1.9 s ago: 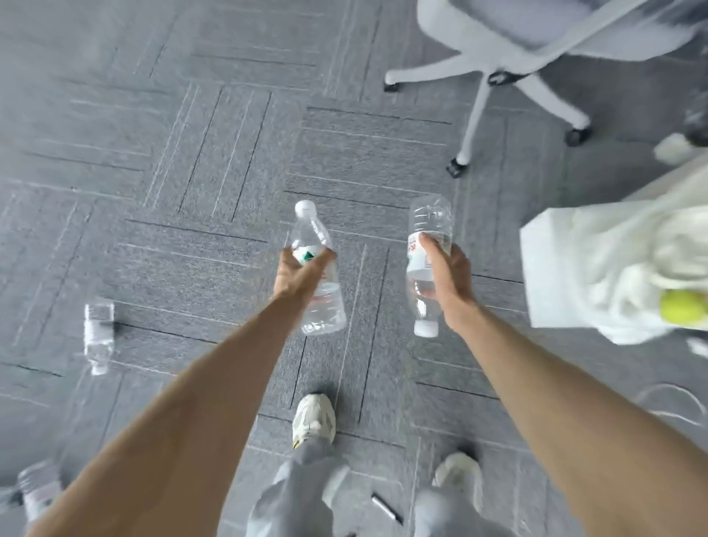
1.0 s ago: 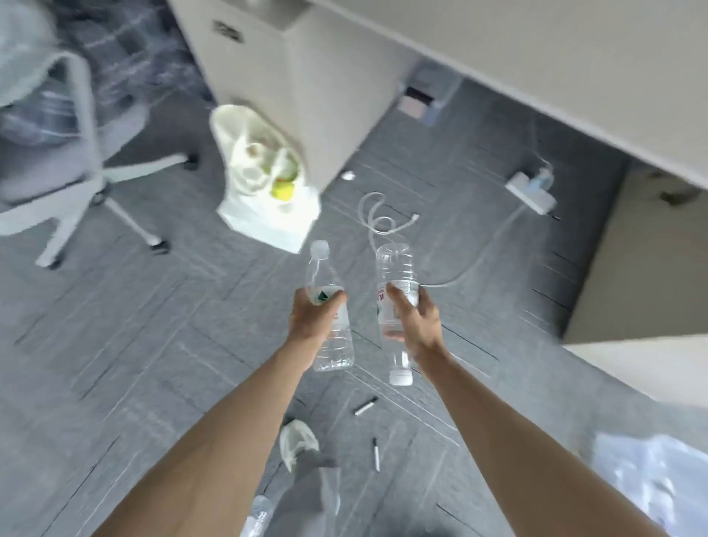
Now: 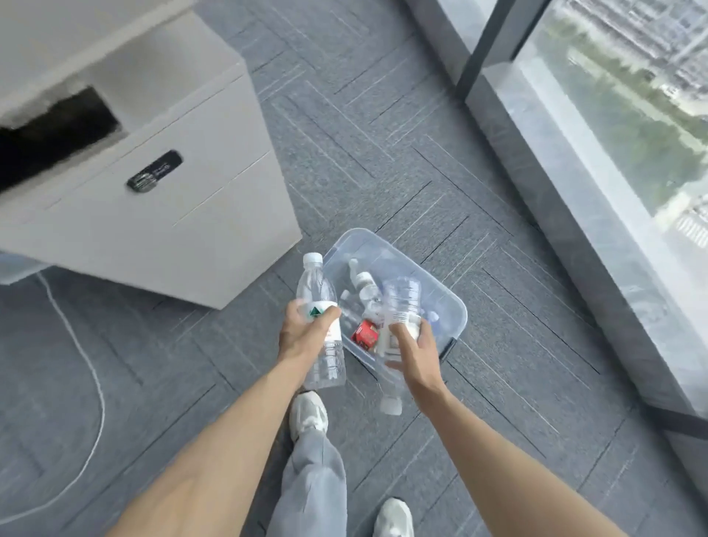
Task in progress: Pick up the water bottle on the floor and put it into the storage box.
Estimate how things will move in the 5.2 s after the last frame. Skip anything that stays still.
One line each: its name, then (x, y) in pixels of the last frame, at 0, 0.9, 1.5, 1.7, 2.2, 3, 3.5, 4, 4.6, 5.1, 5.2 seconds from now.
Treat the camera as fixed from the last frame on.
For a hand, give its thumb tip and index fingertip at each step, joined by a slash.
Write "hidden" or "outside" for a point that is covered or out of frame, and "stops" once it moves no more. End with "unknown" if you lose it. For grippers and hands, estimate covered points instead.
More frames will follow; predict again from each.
clear water bottle with green logo label: (320, 323) (342, 297) (386, 306) (402, 305) (396, 303) (350, 276) (350, 276) (350, 276) hidden hidden hidden
clear water bottle with red and white label: (398, 341) (366, 284) (366, 284) (366, 284) (366, 284) (366, 284) (366, 284) hidden hidden hidden hidden
left hand: (339, 305)/(313, 300) (363, 286)/(341, 283) (385, 269)/(389, 283) (376, 272)/(381, 279) (325, 267)/(327, 272) (332, 260)/(336, 269) (293, 228)/(313, 243) outside/(3, 479) unknown
right hand: (389, 322)/(400, 318) (399, 298)/(412, 297) (394, 295)/(386, 299) (394, 297)/(399, 301) (385, 295)/(404, 300) (399, 276)/(402, 270) (400, 255)/(395, 249) (138, 456)/(160, 383) unknown

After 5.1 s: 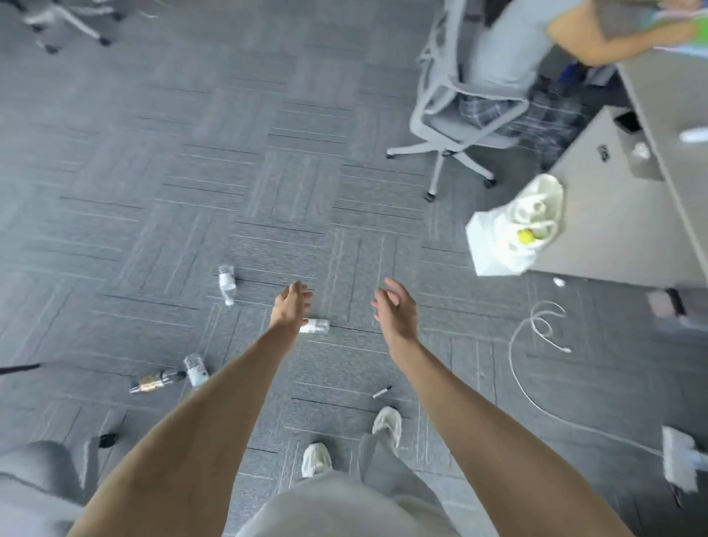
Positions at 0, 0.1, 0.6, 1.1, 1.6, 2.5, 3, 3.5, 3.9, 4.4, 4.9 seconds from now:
clear water bottle with pale label: (314, 327) (314, 327) (314, 327) (314, 327) (314, 327) (304, 328) (266, 304) (251, 270) (241, 245) (237, 244) (243, 244)
left hand: (298, 285)/(311, 290) (285, 274)/(298, 279) (239, 245)/(253, 247) (199, 207)/(211, 206) (220, 256)/(227, 255) (303, 320)/(299, 335) (258, 315)/(257, 309) (249, 300)/(248, 303) (228, 275)/(227, 280) (234, 279)/(216, 282) (233, 275)/(231, 280)
right hand: (374, 293)/(378, 283) (361, 273)/(365, 264) (305, 210)/(308, 203) (255, 159)/(255, 157) (234, 195)/(228, 197) (255, 300)/(247, 300) (252, 303)/(250, 311) (249, 276)/(237, 269) (240, 252)/(230, 243) (235, 249)/(226, 240) (242, 249)/(233, 243)

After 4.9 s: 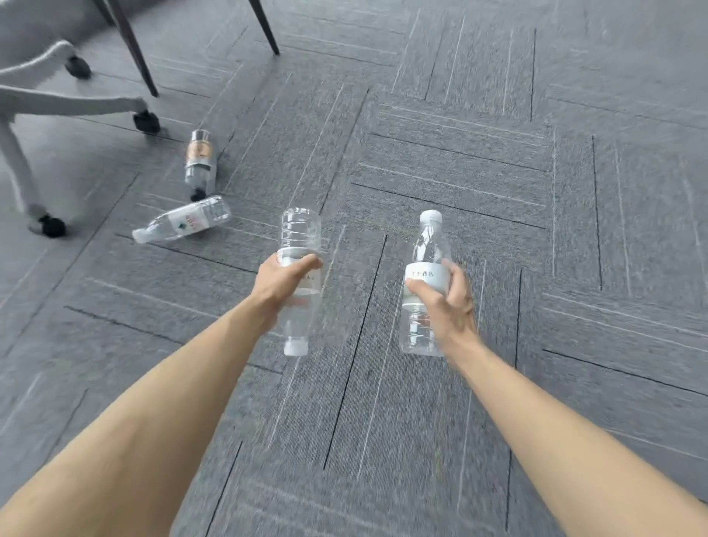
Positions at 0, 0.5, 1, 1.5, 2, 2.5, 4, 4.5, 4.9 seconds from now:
clear water bottle with pale label: (426, 285) (144, 54) hidden hidden hidden hidden hidden outside outside
clear ribbed water bottle with white label: (299, 279) hidden hidden hidden hidden hidden hidden outside outside

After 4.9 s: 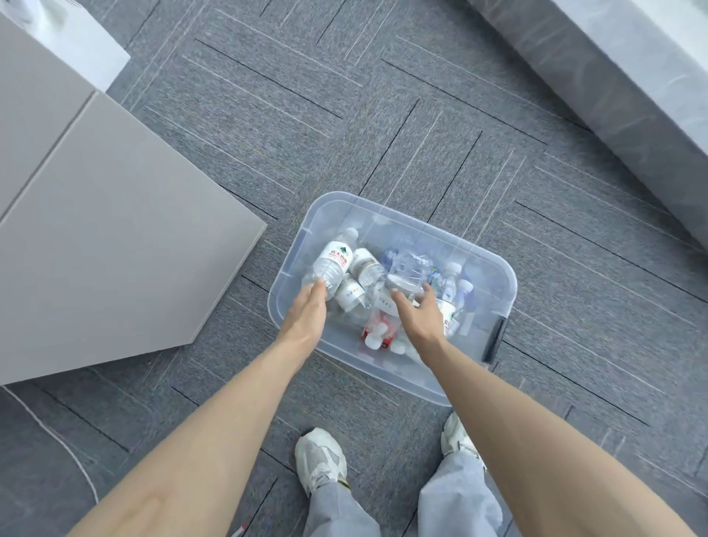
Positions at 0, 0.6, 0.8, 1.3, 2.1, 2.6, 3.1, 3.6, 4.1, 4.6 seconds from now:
clear ribbed water bottle with white label: (396, 295) (530, 333) hidden hidden hidden hidden hidden hidden hidden hidden
left hand: (317, 278)/(322, 281) (543, 251)/(496, 281) outside unknown
right hand: (391, 287)/(424, 281) (698, 329)/(644, 324) outside unknown

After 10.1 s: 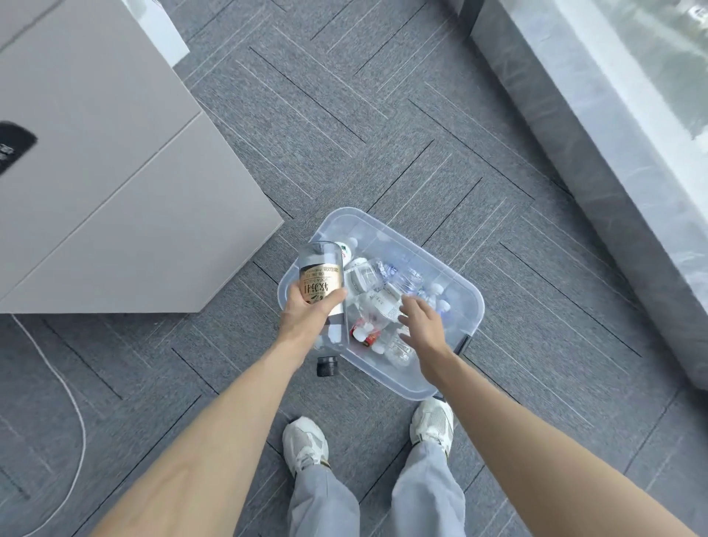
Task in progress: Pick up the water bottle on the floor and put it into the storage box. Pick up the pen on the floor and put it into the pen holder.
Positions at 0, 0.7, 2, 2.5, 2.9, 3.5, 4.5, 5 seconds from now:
bottle with gold label and black cap: (324, 304) (423, 326) (418, 312) (418, 312) (418, 312) (418, 312) hidden hidden
left hand: (348, 290)/(315, 280) (380, 279)/(392, 286) (354, 282)/(347, 285) (327, 296)/(340, 305) (226, 381)/(254, 370) outside outside outside
right hand: (404, 296)/(401, 299) (413, 291)/(413, 297) (425, 317)/(444, 314) (420, 308)/(423, 299) (357, 378)/(357, 353) outside outside outside

